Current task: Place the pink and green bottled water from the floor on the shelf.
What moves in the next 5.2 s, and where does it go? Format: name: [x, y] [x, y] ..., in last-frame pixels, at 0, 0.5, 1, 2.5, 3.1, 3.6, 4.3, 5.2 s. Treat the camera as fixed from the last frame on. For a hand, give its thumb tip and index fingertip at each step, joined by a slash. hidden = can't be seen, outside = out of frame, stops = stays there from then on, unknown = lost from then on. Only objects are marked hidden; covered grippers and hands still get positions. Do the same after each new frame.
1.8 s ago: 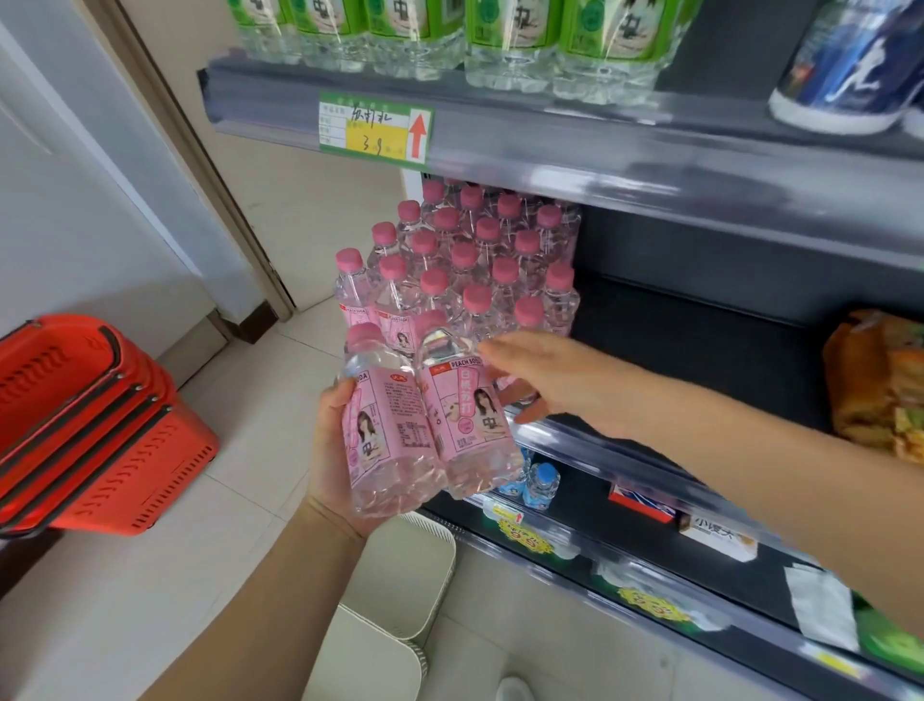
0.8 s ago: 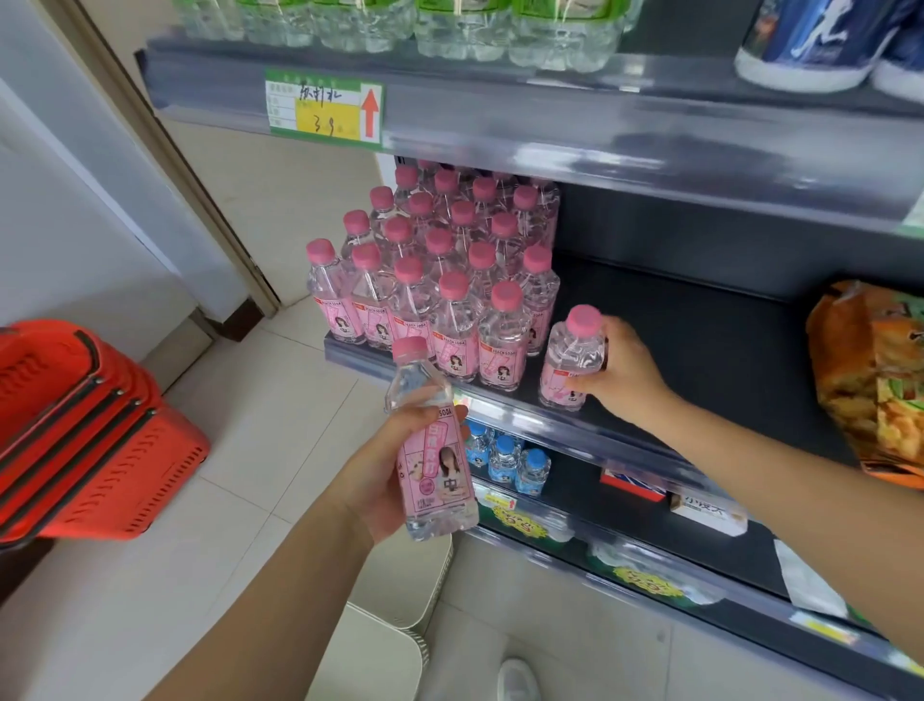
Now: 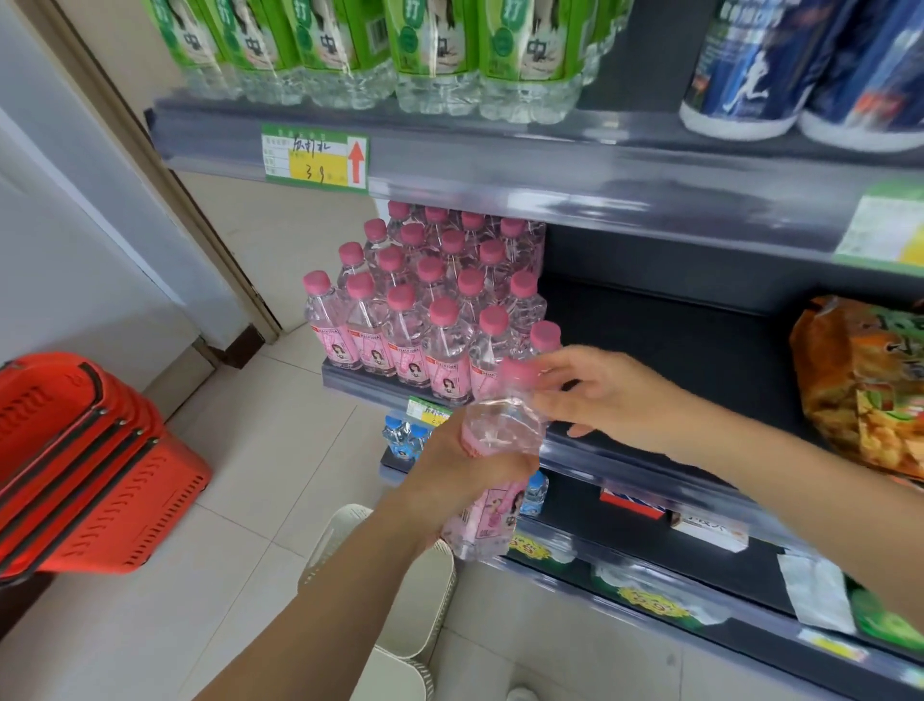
pink-capped water bottle: [494, 463] [633, 429] [592, 336] [579, 323] stops
pink-capped water bottle: hidden hidden hidden [514, 244] [515, 244] [552, 272] stops
pink-capped water bottle: hidden hidden hidden [500, 241] [500, 241] [500, 241] [513, 242] [576, 289]
left hand: [543, 469]/[526, 418] [557, 383]/[543, 361] [534, 339]/[544, 296] [484, 339]/[493, 300] [491, 358]/[502, 283] [491, 358]/[501, 290] [457, 277]/[454, 256] [456, 283]/[450, 260]
right hand: [523, 403]/[519, 367] [633, 404]/[645, 378] [581, 304]/[605, 288] [520, 236]/[502, 205] [516, 227]/[503, 218] [545, 263]/[539, 240] [523, 217]/[520, 191] [588, 276]/[583, 260]

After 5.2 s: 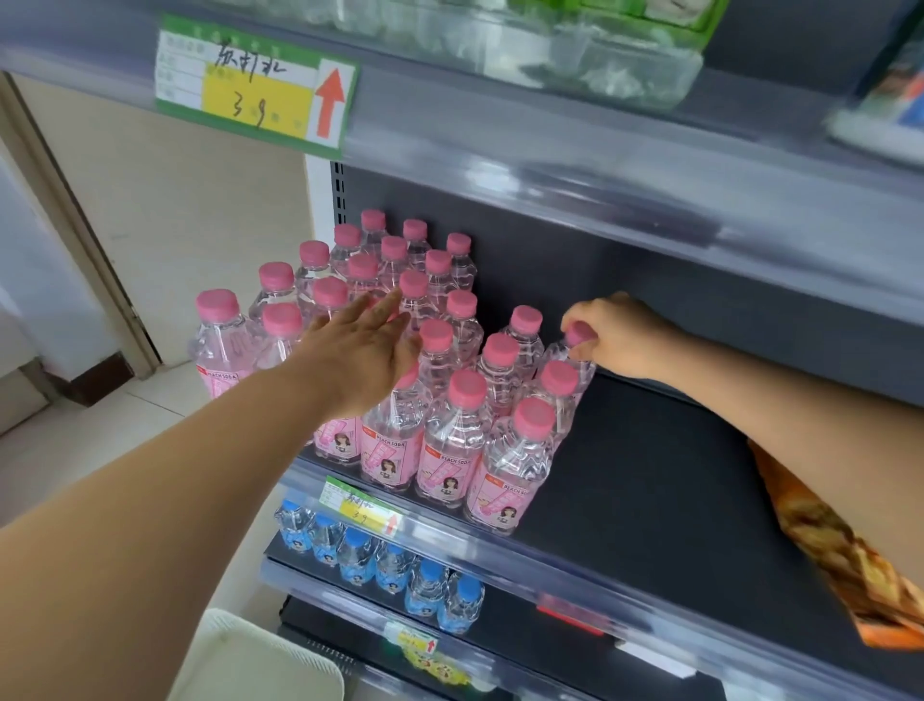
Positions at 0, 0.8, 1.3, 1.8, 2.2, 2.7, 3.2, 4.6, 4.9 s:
pink-capped water bottle: [458, 264] [458, 264] [448, 259] [458, 264] [490, 296] [480, 299] stops
pink-capped water bottle: [414, 244] [414, 244] [414, 244] [414, 244] [414, 244] [414, 244] [413, 243] [548, 308] [529, 310]
left hand: [420, 333]/[411, 304] [417, 331]/[411, 302] [354, 308]/[352, 268] [352, 302]/[352, 266] [353, 304]/[353, 268] [354, 304]/[353, 268] [348, 304]/[353, 279] [358, 307]/[355, 270] [355, 307]/[353, 271]
right hand: [571, 347]/[564, 329] [457, 341]/[469, 294] [444, 249]/[443, 238] [469, 255]/[453, 233] [500, 270]/[489, 261] [461, 244]/[477, 240] [410, 223]/[393, 208] [567, 273]/[551, 266] [541, 298]/[525, 284]

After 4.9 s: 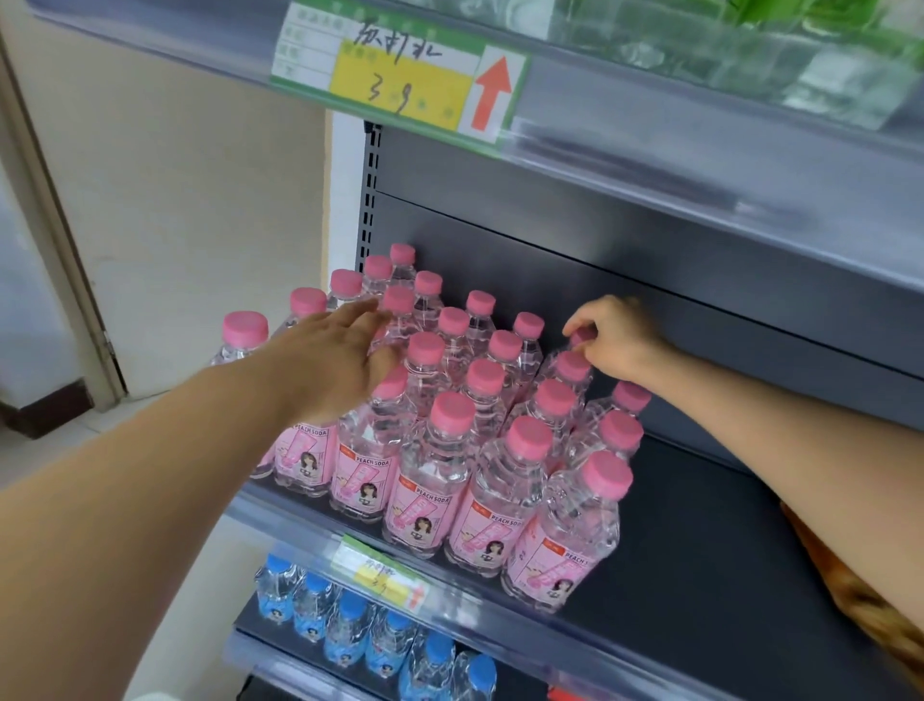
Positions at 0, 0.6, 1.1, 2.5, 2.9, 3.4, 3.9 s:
pink-capped water bottle: [401, 267] [401, 267] [402, 264] [612, 276] [643, 343] [612, 379] [621, 376]
left hand: [402, 340]/[394, 303] [399, 341]/[392, 293] [345, 315]/[316, 272] [607, 391]/[583, 342] [619, 464]/[574, 377] [626, 478]/[575, 375] [580, 550]/[607, 421]
right hand: [582, 344]/[564, 329] [462, 263]/[465, 235] [406, 246]/[393, 227] [676, 257]/[677, 263] [684, 301]/[673, 296] [616, 374]/[609, 341] [649, 392]/[563, 391]

